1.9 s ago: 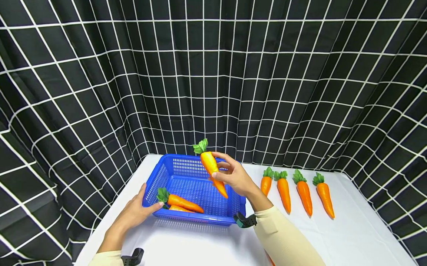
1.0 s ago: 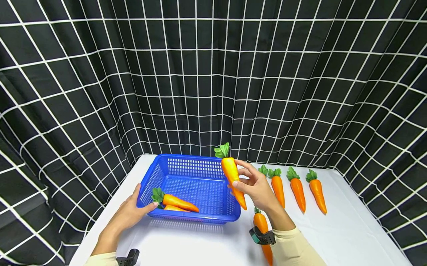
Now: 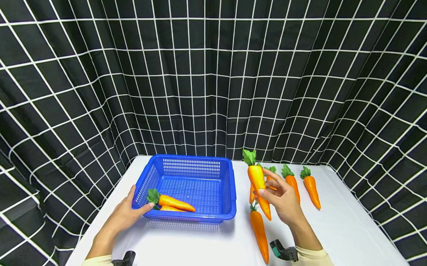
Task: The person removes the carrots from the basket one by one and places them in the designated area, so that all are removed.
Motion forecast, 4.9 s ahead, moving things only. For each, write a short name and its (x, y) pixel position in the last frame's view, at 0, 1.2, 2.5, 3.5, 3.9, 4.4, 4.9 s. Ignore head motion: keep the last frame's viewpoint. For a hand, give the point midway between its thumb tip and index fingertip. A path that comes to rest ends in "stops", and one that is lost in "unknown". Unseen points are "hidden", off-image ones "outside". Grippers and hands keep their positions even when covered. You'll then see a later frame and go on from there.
orange toy carrot with bushy leaves: (258, 185) (287, 197) (293, 224) (289, 230) (289, 233) (290, 236) (290, 236)
right hand: (265, 181) (294, 194) (300, 219) (295, 226) (294, 228) stops

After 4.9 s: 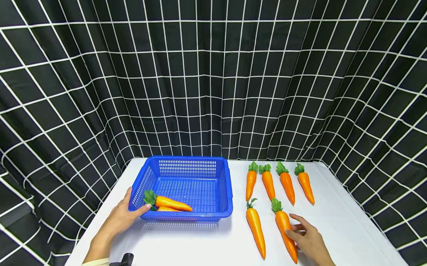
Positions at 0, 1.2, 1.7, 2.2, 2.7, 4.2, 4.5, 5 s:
orange toy carrot with bushy leaves: (285, 231) (273, 216) stops
right hand: (292, 224) (296, 196) (292, 188) (278, 181) (263, 174) (208, 155) (202, 156) (191, 156)

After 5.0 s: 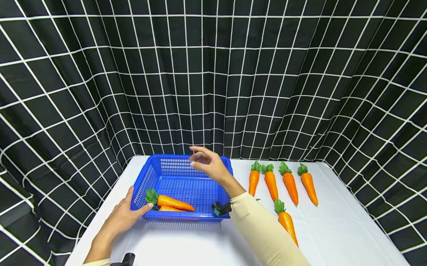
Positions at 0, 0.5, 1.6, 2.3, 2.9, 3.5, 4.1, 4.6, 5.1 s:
orange toy carrot with sparse leaves: (173, 202) (173, 202) (173, 202) (173, 202) (172, 203) (173, 202) (173, 198) (171, 188) (173, 182)
right hand: (195, 156) (184, 162) (173, 182) (173, 192) (173, 202) (176, 201) (176, 197) (175, 187) (177, 179)

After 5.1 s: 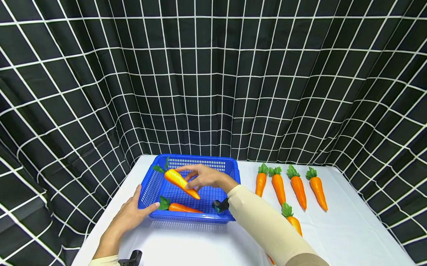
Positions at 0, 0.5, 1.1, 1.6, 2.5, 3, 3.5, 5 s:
orange toy carrot with sparse leaves: (179, 182) (183, 182) (190, 185) (200, 188) (225, 186) (249, 184) (274, 186) (314, 205)
right hand: (184, 180) (188, 180) (196, 183) (207, 186) (234, 184) (258, 182) (284, 184) (325, 203)

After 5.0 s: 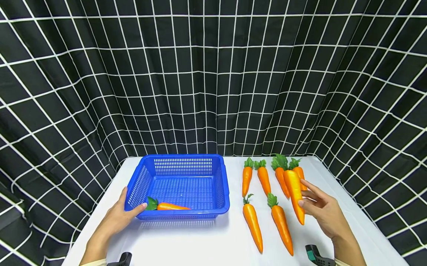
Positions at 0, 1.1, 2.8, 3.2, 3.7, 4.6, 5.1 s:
orange toy carrot with sparse leaves: (294, 192) (303, 206) (299, 223) stops
right hand: (304, 189) (312, 203) (308, 220) (307, 221) (309, 224) (313, 223) (321, 215)

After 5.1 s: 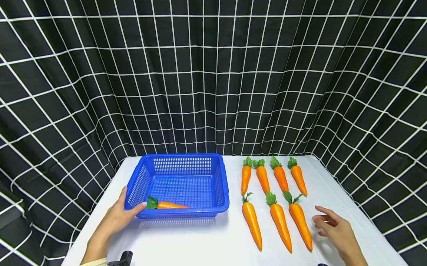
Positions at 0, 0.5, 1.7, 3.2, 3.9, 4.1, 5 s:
right hand: (319, 213) (321, 197) (306, 172) (234, 144) (206, 140) (198, 142) (176, 158)

